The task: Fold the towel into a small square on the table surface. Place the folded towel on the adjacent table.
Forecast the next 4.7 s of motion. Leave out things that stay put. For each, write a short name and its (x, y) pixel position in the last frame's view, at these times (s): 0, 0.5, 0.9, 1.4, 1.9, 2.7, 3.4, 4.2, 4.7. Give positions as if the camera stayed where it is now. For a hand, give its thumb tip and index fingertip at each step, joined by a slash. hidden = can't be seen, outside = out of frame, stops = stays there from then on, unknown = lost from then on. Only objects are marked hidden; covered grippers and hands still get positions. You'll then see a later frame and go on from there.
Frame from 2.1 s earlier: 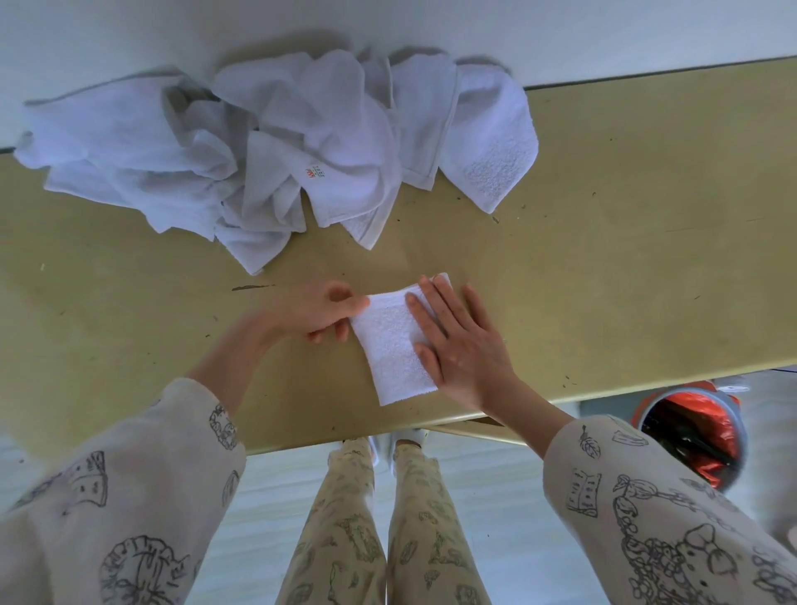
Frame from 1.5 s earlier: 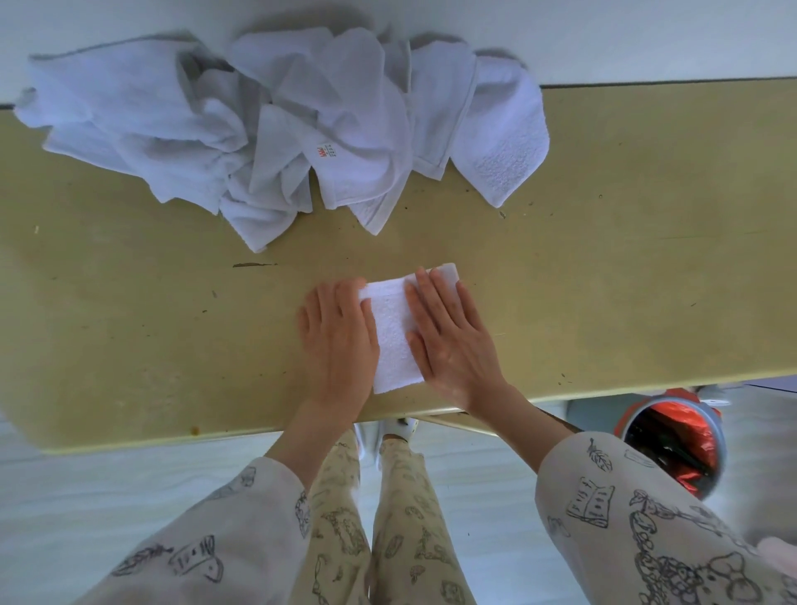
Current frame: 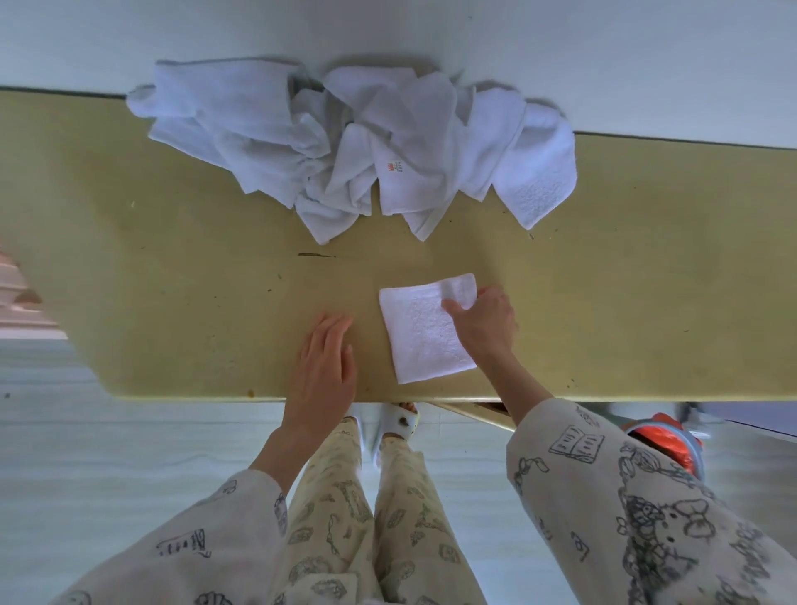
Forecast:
small white towel: (431, 328) (386, 340) (279, 434) outside outside hidden outside outside outside
left hand: (345, 345)/(347, 319) (260, 369)/(268, 338) outside/(122, 585) outside outside unknown
right hand: (448, 297)/(477, 299) (394, 314)/(408, 314) (240, 457)/(267, 462) outside unknown

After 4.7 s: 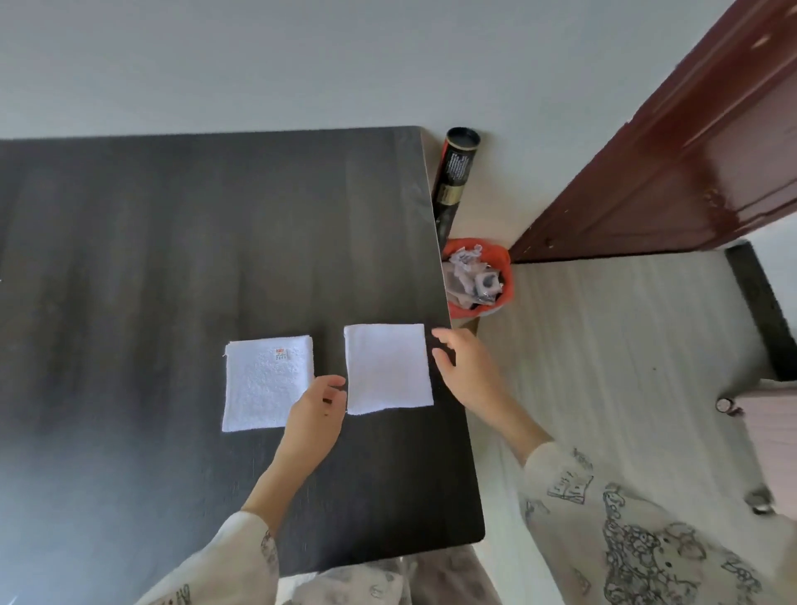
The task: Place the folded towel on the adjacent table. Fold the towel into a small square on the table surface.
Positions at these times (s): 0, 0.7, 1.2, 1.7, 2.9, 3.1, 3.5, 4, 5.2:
left hand: (341, 388)/(342, 375) outside outside outside outside outside outside outside outside
right hand: (434, 346)/(432, 326) outside outside outside outside outside outside outside outside

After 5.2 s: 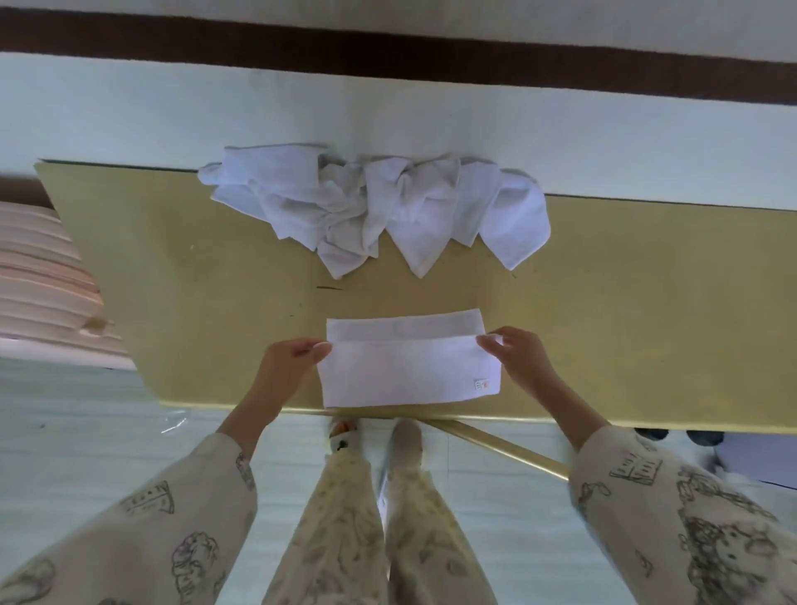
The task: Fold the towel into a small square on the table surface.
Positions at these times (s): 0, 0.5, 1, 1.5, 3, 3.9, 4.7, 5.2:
small white towel with orange tag: (408, 363) (407, 355) (408, 354) (408, 354) (404, 355) (406, 354) (402, 341) (436, 342)
left hand: (331, 345)/(331, 343) (331, 317)/(329, 326) (332, 319)/(327, 328) (331, 319)/(324, 326) (376, 362)/(368, 328) (351, 356)/(331, 356) (345, 303)/(342, 309) (465, 329)/(458, 329)
right hand: (480, 339)/(481, 343) (475, 312)/(475, 328) (476, 308)/(480, 326) (472, 308)/(478, 322) (433, 355)/(444, 317) (397, 360)/(405, 326) (422, 333)/(419, 312) (482, 346)/(468, 347)

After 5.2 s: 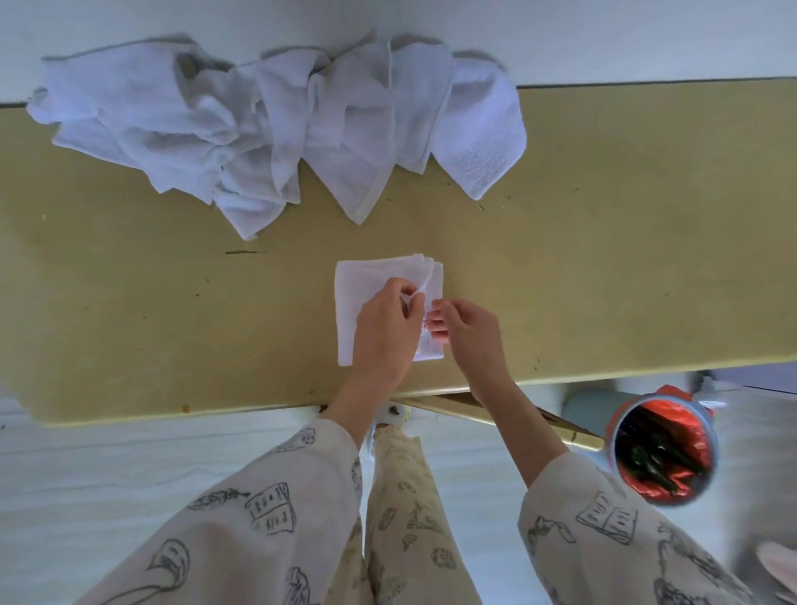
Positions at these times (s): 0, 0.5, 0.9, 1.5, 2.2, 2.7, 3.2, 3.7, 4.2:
small white towel with orange tag: (386, 308) (372, 309) (380, 327) (375, 328) (374, 325) (370, 337) (375, 357) (388, 355) (397, 345)
left hand: (420, 288)/(413, 288) (353, 333)/(352, 315) (336, 298)/(349, 275) (359, 280)/(353, 272) (359, 271)/(354, 273) (327, 317)/(317, 317) (316, 365)/(313, 370) (334, 368)/(342, 359) (361, 334)/(359, 345)
right hand: (445, 306)/(428, 309) (398, 300)/(396, 280) (445, 285)/(436, 273) (420, 302)/(425, 294) (425, 304)/(425, 305) (415, 334)/(418, 324) (418, 404)/(421, 404) (446, 373)/(439, 353) (444, 333)/(450, 342)

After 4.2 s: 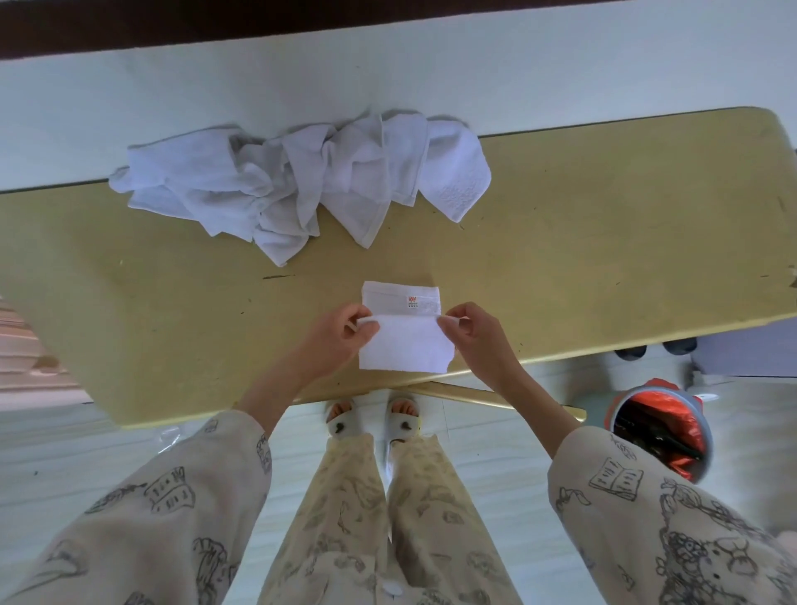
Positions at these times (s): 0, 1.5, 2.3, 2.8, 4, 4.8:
small white towel with orange tag: (405, 329) (401, 323) (399, 323) (398, 321) (372, 309) (375, 313)
left hand: (377, 323)/(376, 331) (373, 275)/(356, 284) (370, 342)/(366, 351) (375, 336)/(374, 352) (346, 324)/(343, 307) (376, 332)/(349, 299)
right hand: (439, 318)/(444, 325) (437, 281)/(442, 289) (436, 346)/(443, 342) (426, 343)/(433, 339) (388, 301)/(386, 281) (376, 303)/(382, 271)

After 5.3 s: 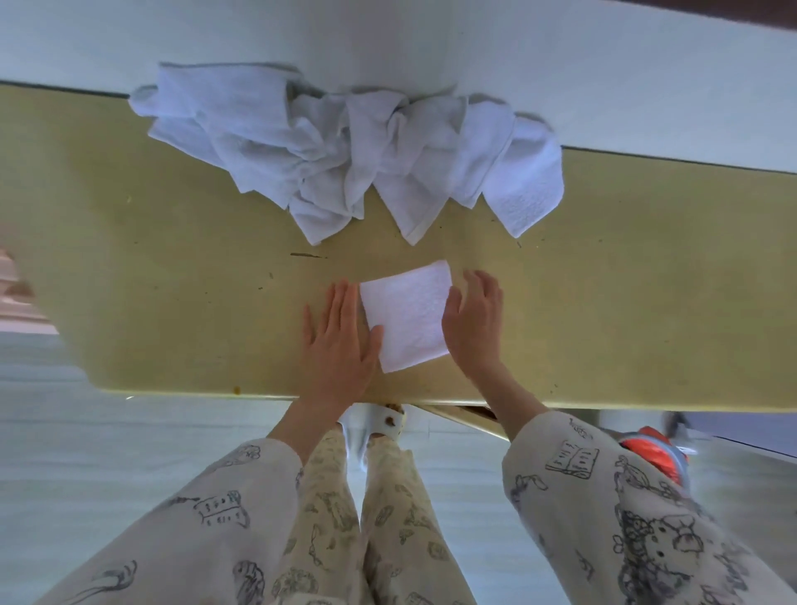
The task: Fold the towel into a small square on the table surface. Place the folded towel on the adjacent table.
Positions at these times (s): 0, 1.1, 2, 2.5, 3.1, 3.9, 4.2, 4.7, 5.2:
small white towel with orange tag: (410, 314) (330, 362) hidden hidden hidden hidden outside outside outside
left hand: (379, 325)/(348, 283) (181, 465)/(180, 428) unknown
right hand: (457, 287)/(471, 265) (324, 346)/(342, 353) unknown

